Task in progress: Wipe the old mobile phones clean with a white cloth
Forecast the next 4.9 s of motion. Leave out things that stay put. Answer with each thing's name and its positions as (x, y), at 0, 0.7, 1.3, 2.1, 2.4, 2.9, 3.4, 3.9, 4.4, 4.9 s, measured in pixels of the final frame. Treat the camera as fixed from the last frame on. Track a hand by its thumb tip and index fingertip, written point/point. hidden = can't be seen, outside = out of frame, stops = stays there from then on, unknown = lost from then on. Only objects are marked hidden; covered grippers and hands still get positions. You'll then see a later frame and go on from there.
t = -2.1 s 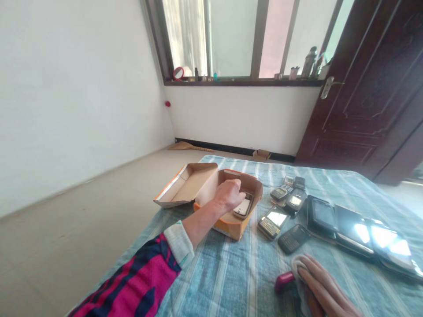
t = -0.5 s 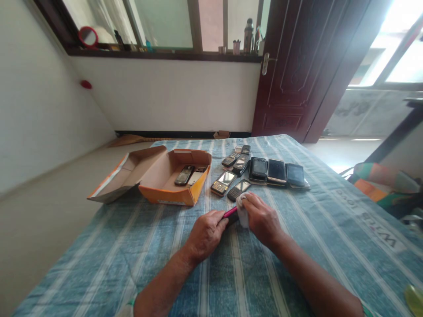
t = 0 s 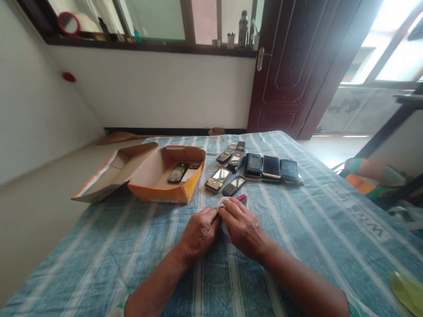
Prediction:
pink mobile phone: (239, 202) (223, 216) (240, 203) (226, 213) (225, 211) (228, 209) (225, 212) (227, 211) (226, 211) (224, 212)
white cloth: (223, 210) (233, 207) (224, 206) (238, 208) (237, 208) (241, 200) (234, 198) (236, 196) (233, 199) (227, 203)
right hand: (224, 219)/(215, 213) (235, 206)/(230, 211) (224, 220)/(218, 218) (246, 200)/(239, 202) (239, 202)/(236, 201) (246, 198)/(237, 196) (235, 209)/(227, 208) (237, 204)/(231, 206) (234, 207)/(228, 210) (229, 213)/(222, 214)

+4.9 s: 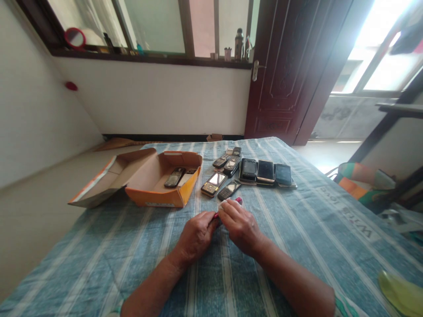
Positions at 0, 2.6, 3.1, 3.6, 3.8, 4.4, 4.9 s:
pink mobile phone: (219, 216) (228, 209) (227, 208) (226, 210) (226, 208) (227, 212) (228, 207)
white cloth: (222, 207) hidden hidden hidden (262, 199) (248, 207) (240, 213)
left hand: (218, 219)/(219, 225) (227, 204)/(226, 208) (226, 205)/(225, 209) (225, 206)/(225, 210) (225, 206)/(227, 210) (224, 209)/(228, 210) (224, 204)/(229, 200)

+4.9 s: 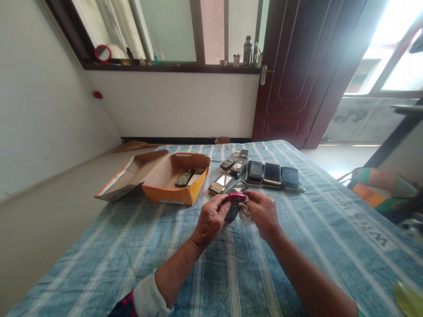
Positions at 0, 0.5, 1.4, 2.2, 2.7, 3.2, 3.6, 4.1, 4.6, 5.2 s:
pink mobile phone: (234, 205) (226, 209) (219, 210) (212, 216) (220, 212) (224, 214) (223, 216) (217, 217) stops
white cloth: (245, 211) (235, 208) (229, 213) (229, 221) (240, 216) (241, 212) (240, 209) (221, 210) (223, 207) (226, 206)
left hand: (230, 202)/(235, 199) (222, 204)/(225, 201) (211, 205)/(215, 204) (199, 218)/(204, 214) (214, 216)/(216, 212) (218, 218)/(219, 218) (218, 221)/(213, 220) (219, 225)/(214, 221) stops
right hand: (243, 202)/(239, 194) (238, 204)/(230, 199) (233, 212)/(223, 209) (233, 215)/(224, 210) (239, 206)/(234, 200) (243, 205)/(236, 202) (243, 205)/(234, 203) (222, 219)/(218, 224) (222, 217)/(220, 219) (228, 213)/(225, 216)

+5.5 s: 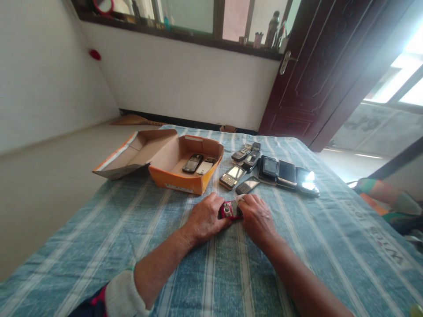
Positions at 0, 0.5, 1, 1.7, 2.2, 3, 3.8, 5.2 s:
white cloth: (240, 199) hidden hidden hidden hidden hidden hidden (245, 209)
right hand: (244, 207)/(238, 211) (251, 205)/(246, 211) (236, 208)/(234, 213) (256, 203)/(251, 209) (249, 205)/(244, 211) (233, 212)/(231, 217) (233, 210)/(230, 216) (248, 218)/(242, 223)

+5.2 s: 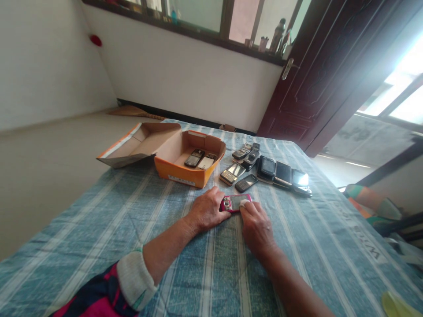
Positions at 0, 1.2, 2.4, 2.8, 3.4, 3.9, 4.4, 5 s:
white cloth: (243, 203) (247, 201) hidden hidden (234, 197) (240, 196) (237, 197) (233, 199)
right hand: (246, 212)/(239, 216) (252, 205)/(245, 210) (232, 202)/(230, 207) (243, 199)/(238, 205) (237, 203)/(233, 209) (242, 203)/(237, 208) (244, 203)/(238, 207) (234, 208)/(229, 211)

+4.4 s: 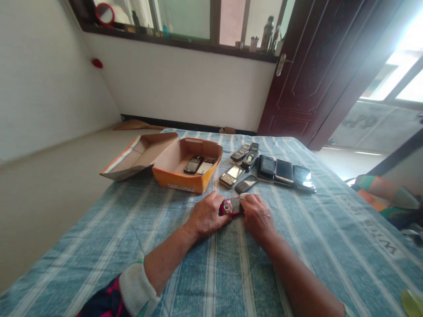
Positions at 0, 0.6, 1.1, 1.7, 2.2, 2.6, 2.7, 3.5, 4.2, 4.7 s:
white cloth: (237, 200) (233, 202) (227, 200) (226, 200) (226, 205) (238, 195) (240, 195) (241, 199) (234, 202) (228, 206)
right hand: (245, 205)/(239, 210) (235, 211)/(230, 214) (229, 209)/(227, 214) (227, 210)/(226, 215) (227, 215)/(226, 220) (240, 203)/(236, 207) (243, 202)/(238, 206) (243, 207)/(240, 211) (237, 210)/(232, 214) (229, 216)/(225, 221)

